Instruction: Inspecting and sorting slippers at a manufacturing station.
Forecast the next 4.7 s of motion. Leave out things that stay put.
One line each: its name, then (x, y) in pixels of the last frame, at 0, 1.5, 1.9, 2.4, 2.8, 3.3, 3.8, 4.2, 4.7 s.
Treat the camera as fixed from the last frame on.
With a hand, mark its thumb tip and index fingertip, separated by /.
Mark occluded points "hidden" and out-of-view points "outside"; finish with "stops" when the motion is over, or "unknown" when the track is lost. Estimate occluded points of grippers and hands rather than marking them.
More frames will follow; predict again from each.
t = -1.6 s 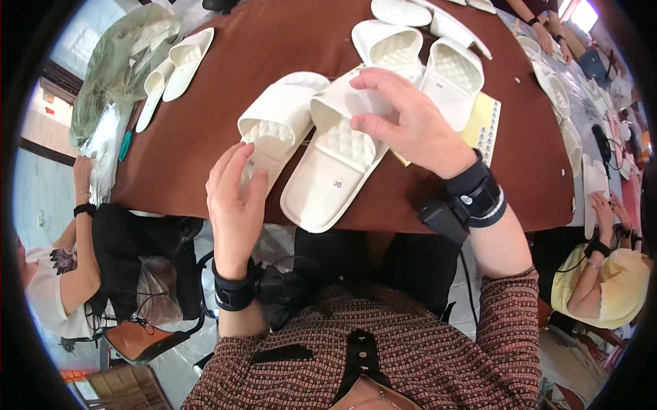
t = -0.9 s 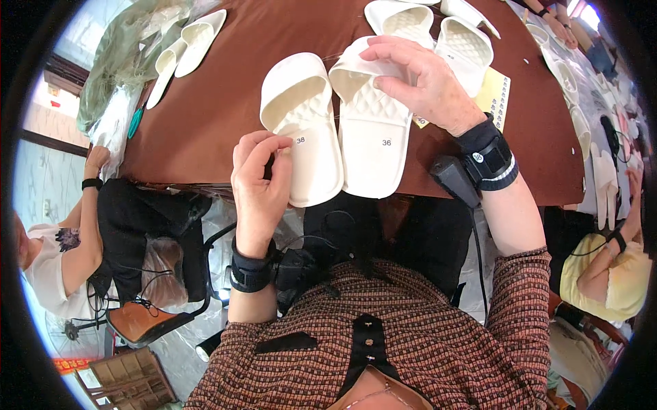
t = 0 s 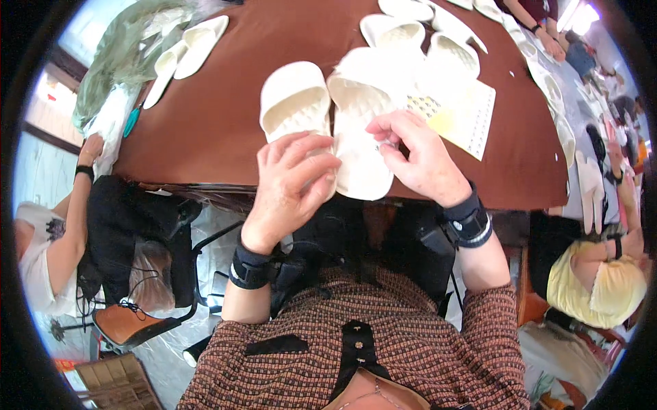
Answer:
size 36 sticker: (378, 146) hidden (377, 152) (370, 151) (364, 150) (357, 150) stops
right hand: (386, 148)/(374, 129) (381, 140)/(367, 127) (389, 148)/(373, 127) (384, 145)/(369, 125) (386, 146)/(369, 126) (362, 137)/(345, 122) (358, 132)/(346, 122) (358, 128)/(348, 117) (375, 130)/(361, 113)

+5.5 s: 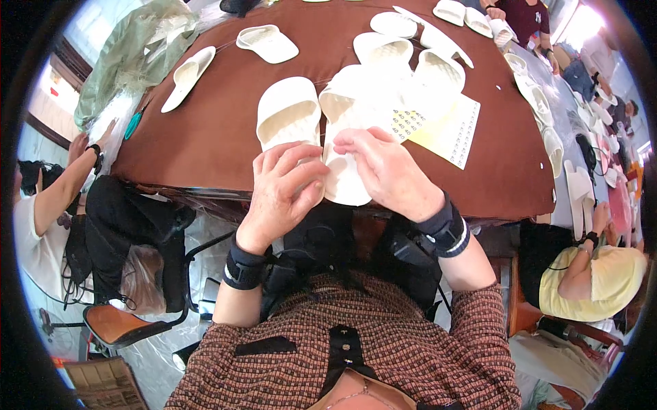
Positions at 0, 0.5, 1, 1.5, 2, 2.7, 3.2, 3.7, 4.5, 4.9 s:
white slipper, size 38: (289, 131) (289, 131) (289, 131) (289, 131) (289, 131) (289, 131) (290, 138) (368, 107) (474, 76) (502, 71)
white slipper, size 36: (347, 129) (347, 129) (347, 129) (347, 129) (347, 129) (347, 129) (354, 100) (440, 78) hidden hidden
right hand: (356, 157)/(341, 144) (363, 155)/(346, 145) (366, 161)/(346, 151) (370, 154)/(349, 142) (376, 152)/(359, 140) (356, 148)/(340, 127) (303, 129)/(316, 120) (389, 90)/(392, 89) (477, 68)/(480, 40) outside

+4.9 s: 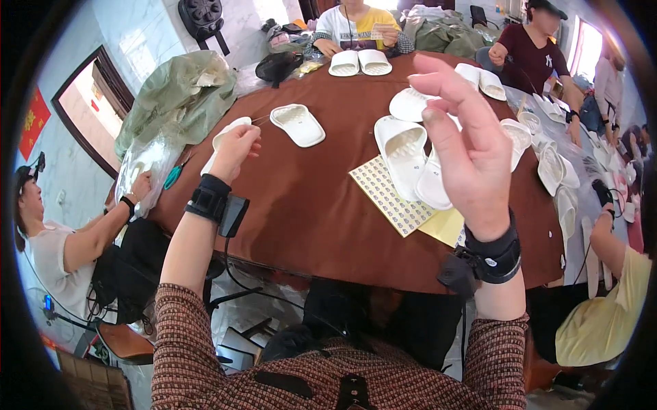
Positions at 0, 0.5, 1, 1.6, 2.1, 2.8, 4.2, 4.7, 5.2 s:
white slipper: (223, 140) (223, 140) (243, 126) (230, 136) (252, 152) (292, 194) (292, 202) stops
white slipper: (298, 124) (296, 128) (278, 138) (250, 147) (277, 171) (340, 210) stops
left hand: (256, 128)/(261, 132) (287, 128)/(281, 121) (266, 129)/(261, 127) (240, 142)/(238, 136) (259, 170)/(257, 167) (310, 245)/(312, 217) (315, 253)/(330, 238) (317, 253)/(329, 239) unknown
right hand: (425, 114)/(417, 80) (390, 157)/(384, 144) (395, 163)/(390, 148) (368, 169)/(370, 157) (367, 171)/(368, 157) (381, 169)/(373, 153) (355, 227)/(337, 211) stops

